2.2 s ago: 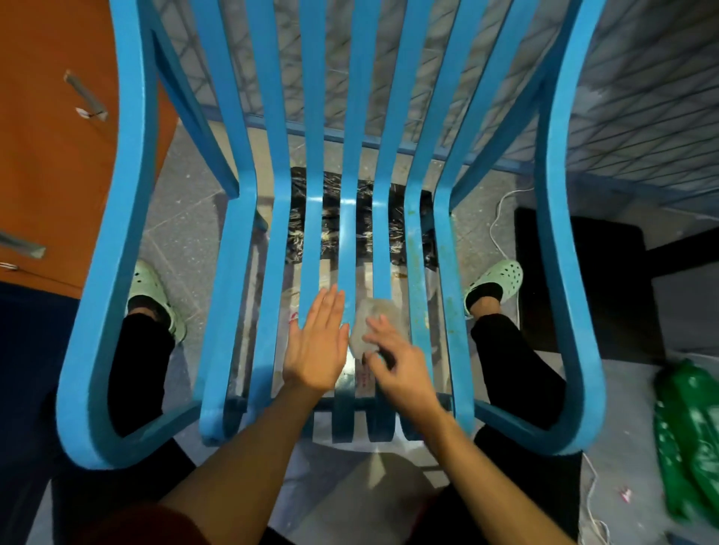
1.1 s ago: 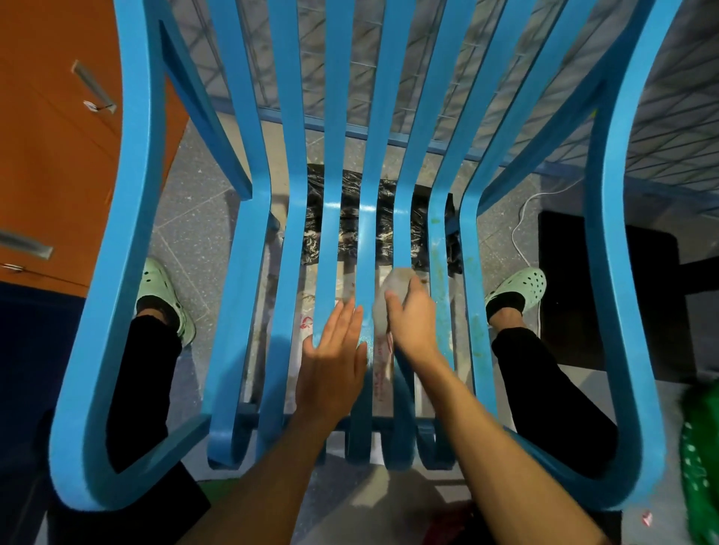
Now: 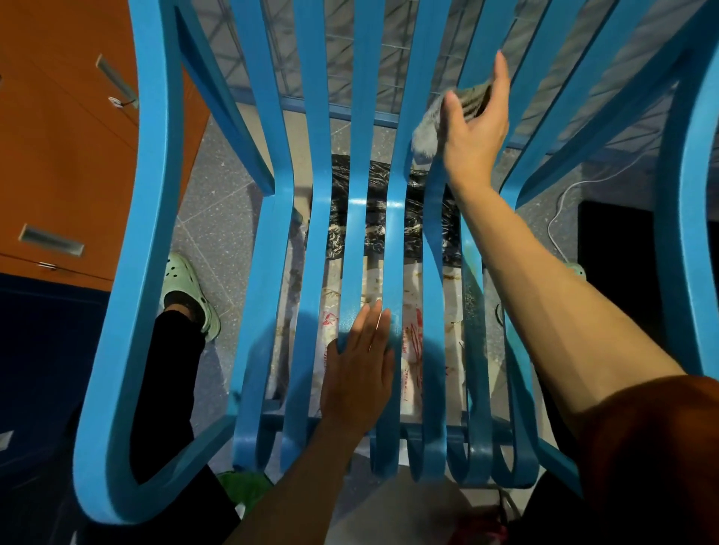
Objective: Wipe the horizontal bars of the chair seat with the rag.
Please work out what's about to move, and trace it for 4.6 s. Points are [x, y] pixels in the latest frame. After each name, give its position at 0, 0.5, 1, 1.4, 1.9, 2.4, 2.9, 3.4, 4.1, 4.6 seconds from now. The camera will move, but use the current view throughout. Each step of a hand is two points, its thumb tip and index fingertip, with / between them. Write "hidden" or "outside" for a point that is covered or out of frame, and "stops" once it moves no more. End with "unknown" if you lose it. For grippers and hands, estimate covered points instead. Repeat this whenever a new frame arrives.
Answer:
grey rag: [445, 121] [425, 192] [422, 299] [424, 426] [513, 375] [477, 431] [448, 450] [455, 464] [460, 444] [407, 447]
left hand: [390, 347]/[386, 313] [391, 347]/[385, 315] [391, 344]/[383, 308] [406, 377]/[399, 332] [442, 407]/[438, 357] [448, 422]/[442, 412] [419, 466]/[402, 468] [445, 515]/[423, 434] [398, 474]/[396, 491] [384, 421]/[402, 435]
right hand: [456, 96]/[502, 66] [422, 192]/[434, 185] [420, 302]/[434, 284] [440, 425]/[440, 394] [514, 382]/[514, 364] [505, 412]/[508, 408] [485, 423]/[504, 448] [490, 415]/[501, 427] [517, 387]/[504, 398] [519, 451]/[479, 375]

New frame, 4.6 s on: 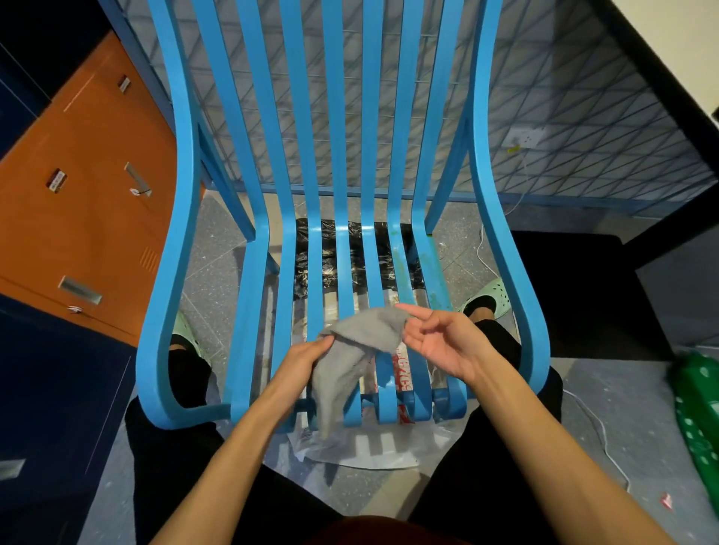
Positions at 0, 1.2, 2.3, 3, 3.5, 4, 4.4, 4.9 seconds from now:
grey rag: [352, 354] [413, 346] [397, 271] [408, 348] [396, 278] [405, 326] [409, 267] [387, 231]
left hand: [334, 336]/[348, 347] [375, 347]/[376, 323] [365, 340]/[362, 310] [367, 334]/[360, 302] [361, 339]/[362, 310] [362, 342]/[363, 311] [366, 337]/[362, 315] [365, 334]/[364, 312]
right hand: [414, 330]/[396, 308] [395, 389]/[403, 356] [394, 288]/[408, 250] [403, 354]/[421, 313] [393, 279]/[408, 252] [411, 323]/[413, 302] [420, 270]/[416, 253] [404, 243]/[390, 233]

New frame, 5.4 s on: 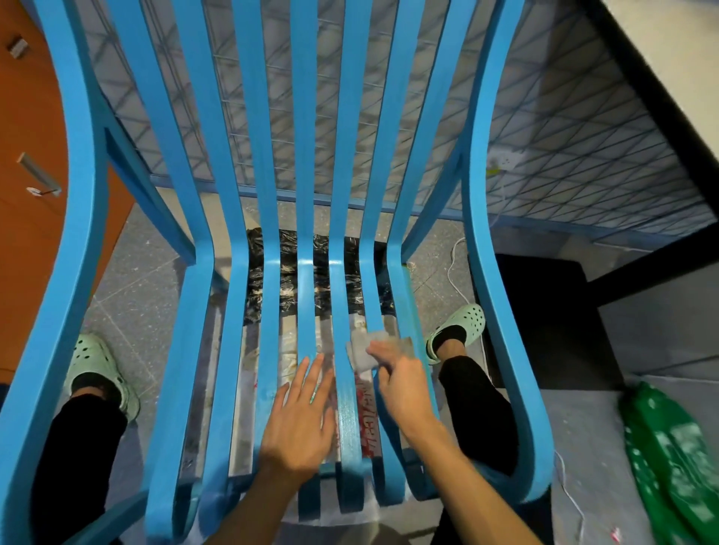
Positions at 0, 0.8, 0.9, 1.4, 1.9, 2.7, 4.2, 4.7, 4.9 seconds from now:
grey rag: [371, 351] [358, 270] [358, 271] [372, 389] [379, 423] [366, 507] [387, 443] [393, 448] [402, 450]
left hand: [332, 407]/[326, 370] [326, 402]/[328, 372] [327, 402]/[327, 373] [329, 404]/[325, 366] [332, 403]/[327, 366] [331, 403]/[327, 367] [331, 402]/[329, 370] [380, 424]/[391, 377] [388, 440]/[403, 413]
right hand: [385, 369]/[368, 349] [360, 272]/[357, 275] [360, 272]/[359, 279] [389, 412]/[372, 382] [393, 441]/[381, 421] [385, 505]/[369, 496] [392, 460]/[407, 405] [412, 466]/[410, 432] [415, 459]/[411, 434]

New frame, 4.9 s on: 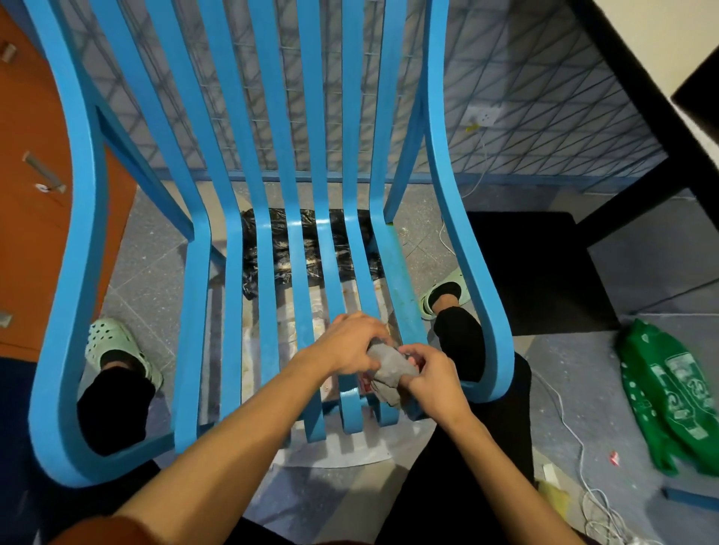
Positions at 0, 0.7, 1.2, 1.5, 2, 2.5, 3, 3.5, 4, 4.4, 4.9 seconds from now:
grey rag: [390, 371] [382, 351] [366, 325] [374, 360] [353, 270] [343, 230] [374, 346] [403, 372] [387, 291] [401, 398] [383, 314]
left hand: [377, 364]/[390, 342] [360, 329]/[375, 341] [332, 326]/[334, 308] [334, 310]/[329, 283] [333, 279]/[324, 254] [350, 290]/[322, 253] [354, 327]/[329, 279] [356, 342]/[336, 299] stops
right hand: [401, 376]/[396, 356] [369, 364]/[376, 326] [372, 333]/[361, 303] [377, 369]/[375, 332] [361, 277]/[350, 261] [353, 237]/[343, 225] [385, 351]/[368, 335] [411, 381]/[397, 361] [400, 300]/[387, 285] [401, 403]/[391, 383] [396, 323]/[382, 307]

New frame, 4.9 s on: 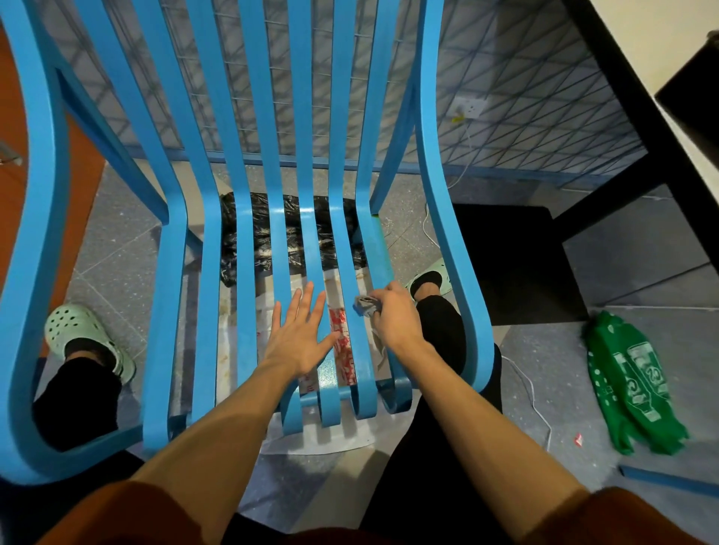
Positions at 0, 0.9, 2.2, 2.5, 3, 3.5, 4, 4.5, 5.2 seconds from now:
grey rag: [367, 303] [383, 305] [373, 310] [377, 260] [355, 193] [355, 209] [373, 303] [387, 287] [381, 305]
left hand: [339, 329]/[321, 289] [336, 323]/[319, 291] [331, 313]/[318, 281] [317, 289]/[303, 269] [317, 301]/[304, 279] [315, 298]/[304, 279] [314, 291]/[302, 267] stops
right hand: [381, 313]/[367, 296] [388, 313]/[379, 296] [387, 319]/[373, 299] [383, 265]/[375, 251] [365, 199]/[355, 186] [366, 214]/[356, 204] [385, 310]/[372, 292] [390, 292]/[390, 280] [387, 308]/[379, 302]

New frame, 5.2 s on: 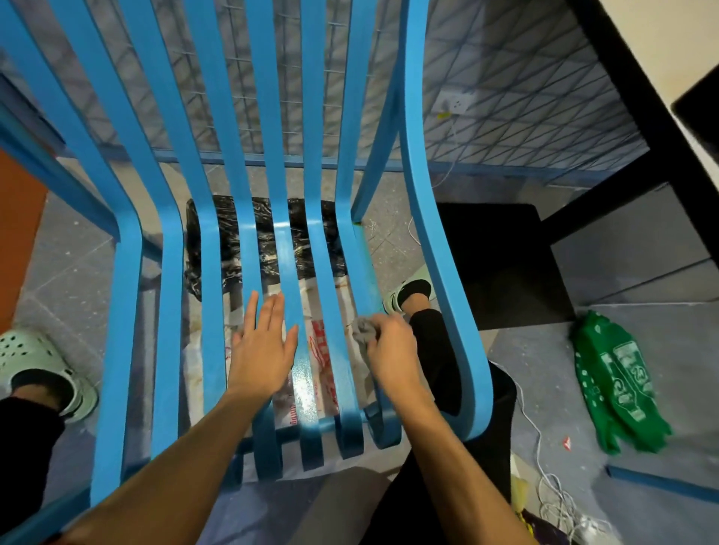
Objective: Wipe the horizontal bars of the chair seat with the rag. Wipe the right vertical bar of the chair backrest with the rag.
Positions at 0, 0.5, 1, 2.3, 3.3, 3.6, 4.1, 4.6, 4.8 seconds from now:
grey rag: [365, 331] [369, 312] [372, 336] [371, 398] [448, 255] [333, 186] outside [88, 118] outside
left hand: [293, 324]/[276, 294] [293, 325]/[276, 295] [295, 324]/[276, 293] [301, 333]/[291, 301] [352, 255]/[367, 230] [184, 135]/[198, 106] outside outside outside
right hand: [373, 335]/[364, 329] [364, 320]/[372, 310] [375, 348]/[375, 334] [380, 406]/[372, 395] [434, 271]/[438, 238] [330, 206]/[319, 185] outside [116, 118]/[91, 111] outside

